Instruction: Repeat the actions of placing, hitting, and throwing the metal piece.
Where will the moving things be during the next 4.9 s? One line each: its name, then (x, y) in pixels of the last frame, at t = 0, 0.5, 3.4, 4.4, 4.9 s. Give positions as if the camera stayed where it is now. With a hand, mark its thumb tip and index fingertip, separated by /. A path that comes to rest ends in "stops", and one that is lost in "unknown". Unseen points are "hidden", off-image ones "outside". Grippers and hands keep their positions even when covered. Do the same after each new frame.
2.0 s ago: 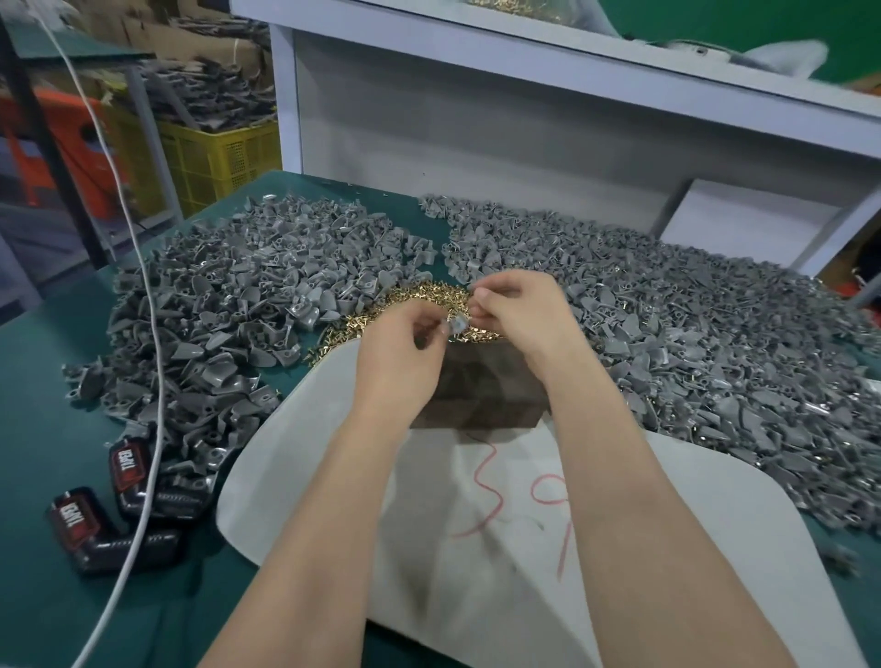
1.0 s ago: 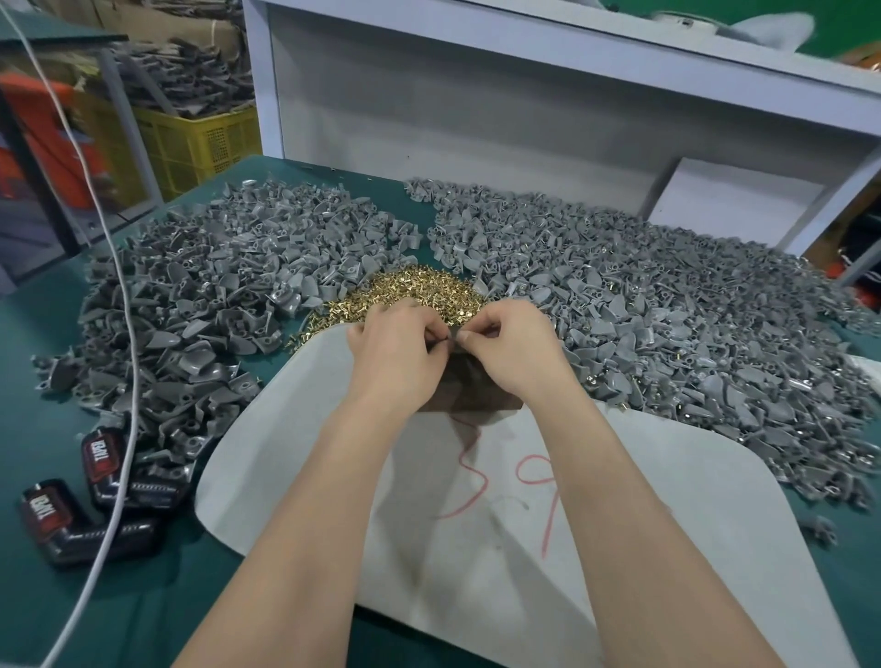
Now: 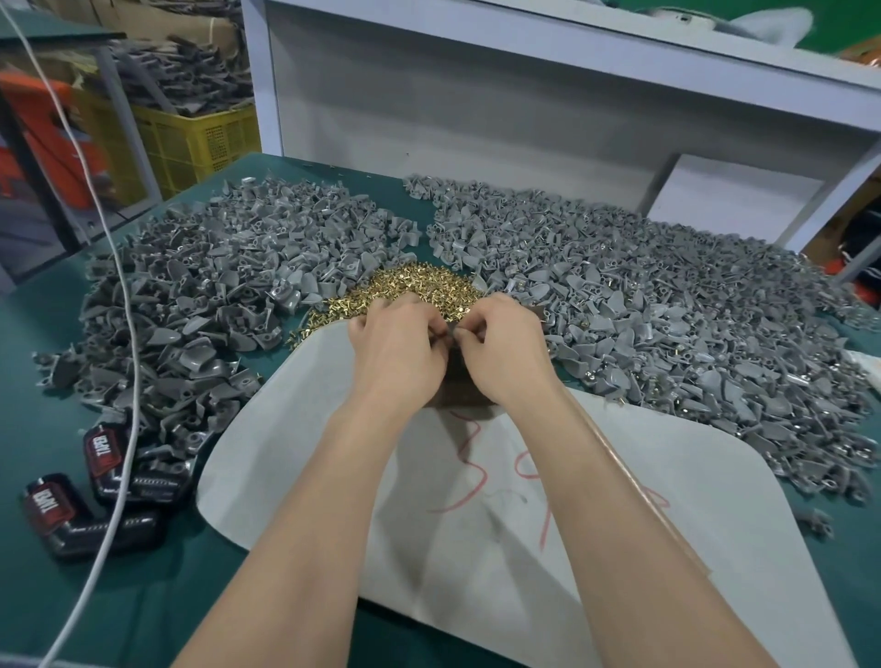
wooden-handled hammer: (622, 471) (542, 353) (526, 326) stops
small gray metal piece: hidden hidden hidden (365, 264) (391, 264)
left hand: (441, 326)/(447, 329) (449, 329)/(448, 335) (302, 225)/(299, 190) (359, 282)/(359, 261) (379, 269)/(381, 263)
right hand: (460, 322)/(457, 330) (537, 364)/(547, 364) (332, 306)/(325, 297) (408, 314)/(413, 301) (418, 289)/(420, 295)

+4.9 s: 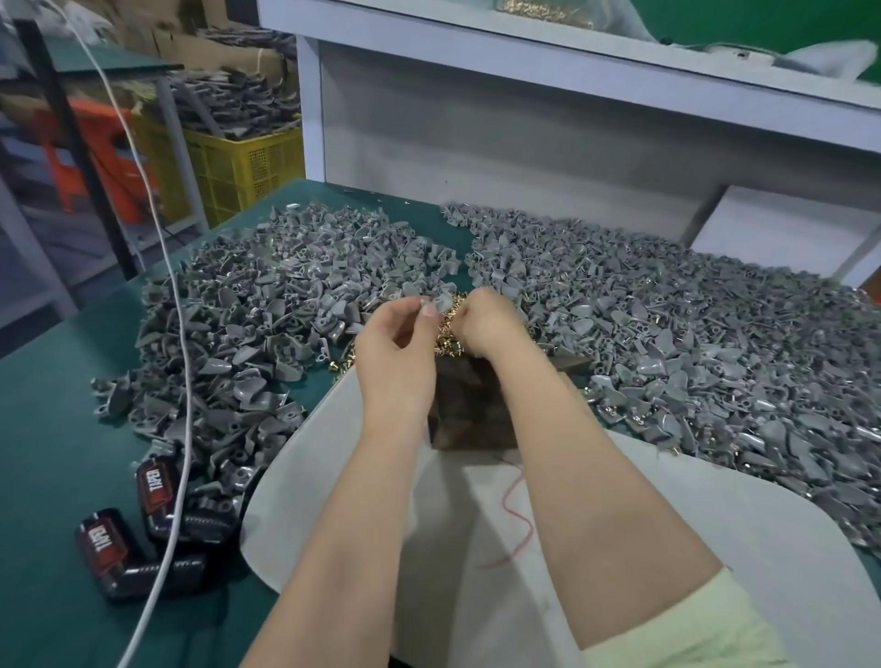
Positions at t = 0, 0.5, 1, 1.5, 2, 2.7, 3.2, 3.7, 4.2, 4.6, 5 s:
wooden-handled hammer: (571, 365) (571, 365) (571, 365) (571, 365) (571, 365) (573, 380) (574, 391) (608, 347) (597, 330) (579, 339) (614, 318)
small gray metal piece: (440, 302) (507, 373) (499, 371) (495, 369) (496, 369) (497, 368) (506, 374) stops
left hand: (427, 306)/(431, 300) (495, 362)/(493, 363) (491, 365)/(490, 359) (491, 361)/(489, 360) (489, 361)/(492, 362) stops
right hand: (459, 321)/(460, 326) (539, 360)/(525, 352) (510, 356)/(504, 358) (506, 358)/(499, 359) (508, 362)/(502, 361) (508, 357)/(505, 363) (579, 405)/(589, 413) (597, 341)/(601, 367) (585, 341)/(585, 325) (583, 341)/(570, 294) (589, 334)/(577, 287)

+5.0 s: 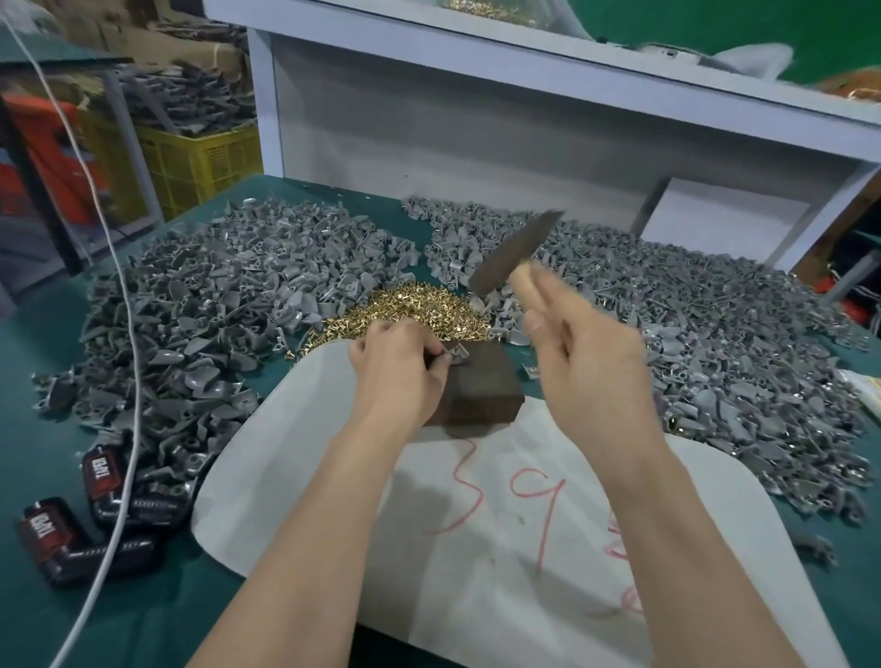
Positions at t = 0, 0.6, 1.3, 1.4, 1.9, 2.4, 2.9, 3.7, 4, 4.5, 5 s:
wooden-handled hammer: (524, 284) (519, 356) (535, 414) stops
small gray metal piece: hidden hidden (290, 305) (262, 308) (259, 309) (401, 288) (404, 288) (346, 281) (360, 279) (475, 318) (480, 329)
left hand: (441, 346)/(444, 352) (446, 338)/(450, 346) (293, 306)/(283, 284) (269, 308)/(257, 289) (267, 308)/(253, 288) (405, 289)/(405, 267) (412, 289)/(409, 271) (340, 284)/(342, 283) (361, 281)/(359, 285) (464, 315)/(460, 320) (470, 322)/(468, 326)
right hand: (526, 311)/(515, 268) (513, 352)/(511, 360) (357, 307)/(349, 281) (322, 323)/(298, 295) (318, 295)/(318, 302) (409, 286)/(402, 291) (402, 298)/(406, 285) (398, 330)/(403, 328) (409, 303)/(405, 311) (487, 324)/(473, 313) (478, 330)/(480, 319)

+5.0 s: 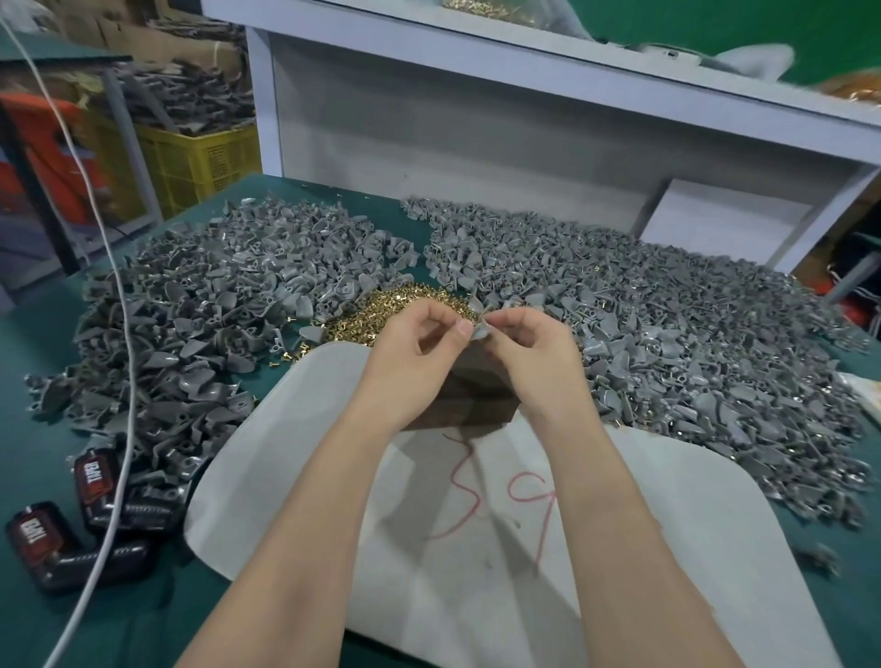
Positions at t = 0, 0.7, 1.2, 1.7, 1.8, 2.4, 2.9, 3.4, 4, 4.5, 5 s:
wooden-handled hammer: (533, 419) (533, 419) (548, 436) (558, 449) (518, 373) (541, 302) (516, 273) (500, 344) (534, 345) (566, 398) (626, 497)
small gray metal piece: (479, 331) (448, 354) (447, 353) (453, 359) (454, 359) (453, 357) (453, 357) (454, 357) (452, 357) (472, 312) hidden
left hand: (468, 323)/(467, 328) (438, 347)/(444, 346) (436, 346)/(438, 350) (439, 346)/(440, 353) (439, 345)/(440, 352) (439, 345)/(441, 351) (440, 345)/(440, 352) (437, 345)/(441, 352) (438, 344)/(441, 347) (442, 320)/(445, 308) (285, 288)/(269, 257)
right hand: (477, 331)/(479, 321) (459, 346)/(455, 351) (456, 340)/(452, 331) (520, 381)/(538, 401) (527, 386)/(541, 401) (545, 321)/(545, 320) (531, 330)/(514, 257) (513, 367)/(482, 307) (536, 360)/(539, 361) (473, 314)/(468, 304) (296, 324)/(302, 327)

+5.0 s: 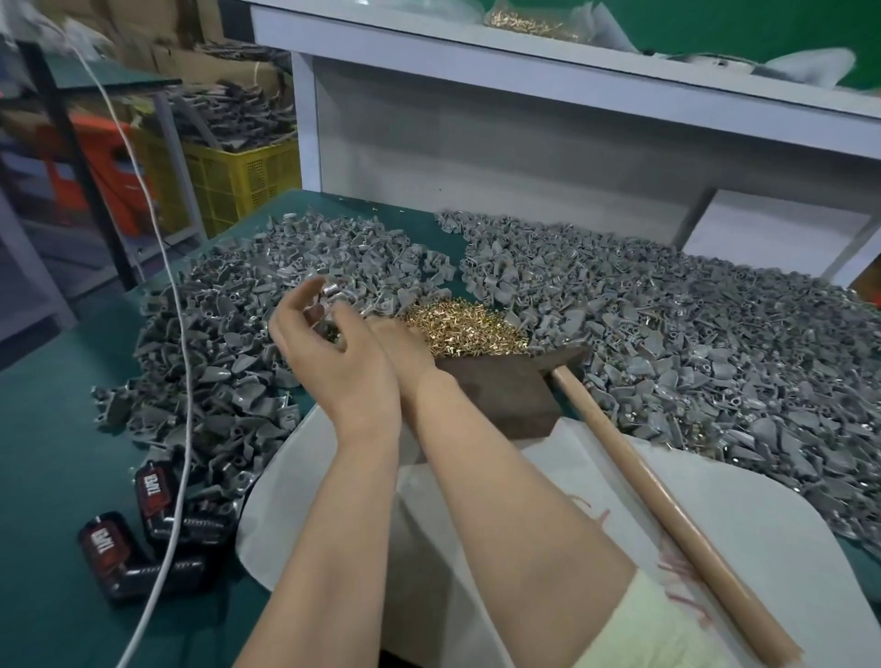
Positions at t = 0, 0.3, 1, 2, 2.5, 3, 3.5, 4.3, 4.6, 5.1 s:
small gray metal piece: (332, 293) (350, 303) (411, 298) (481, 331) (496, 377) (489, 373) stops
left hand: (333, 307)/(320, 278) (363, 309)/(351, 279) (409, 295)/(405, 298) (472, 322)/(470, 326) (481, 363)/(484, 359) (480, 363)/(482, 365) stops
right hand: (339, 340)/(344, 342) (382, 307)/(391, 295) (485, 313)/(486, 312) (490, 313)/(487, 319) (531, 356)/(528, 354) (495, 368)/(491, 370) stops

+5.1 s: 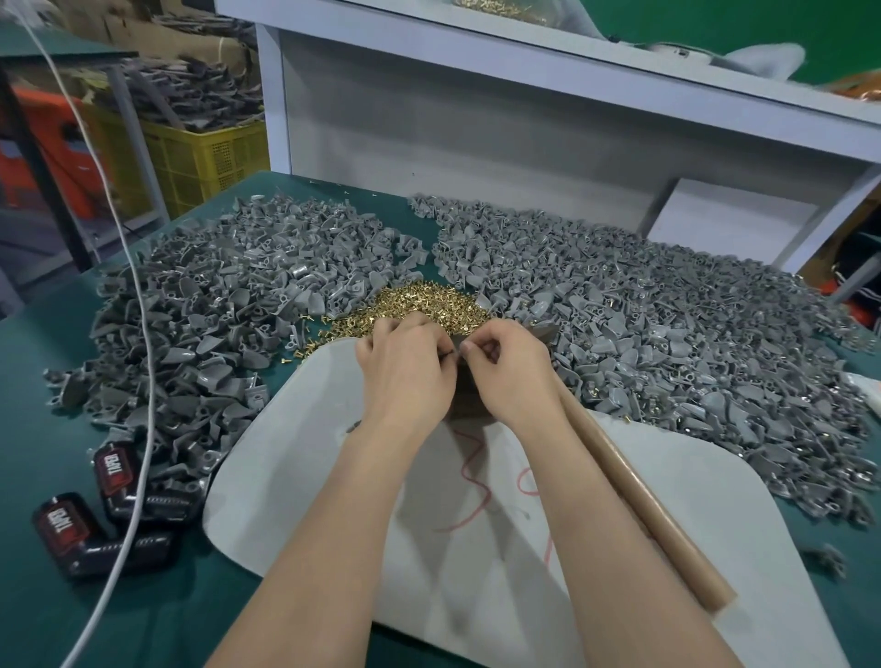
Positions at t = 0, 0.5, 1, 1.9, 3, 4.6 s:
wooden-handled hammer: (628, 482) (628, 482) (628, 482) (503, 334) (541, 320) (555, 418)
left hand: (449, 342)/(451, 346) (449, 341)/(451, 345) (452, 343)/(455, 351) (447, 343)/(451, 345) (448, 343)/(450, 346) (357, 282)/(351, 254)
right hand: (467, 342)/(464, 348) (471, 340)/(469, 348) (497, 329)/(495, 317) (510, 337)/(490, 306) (536, 308)/(538, 318) (376, 274)/(360, 262)

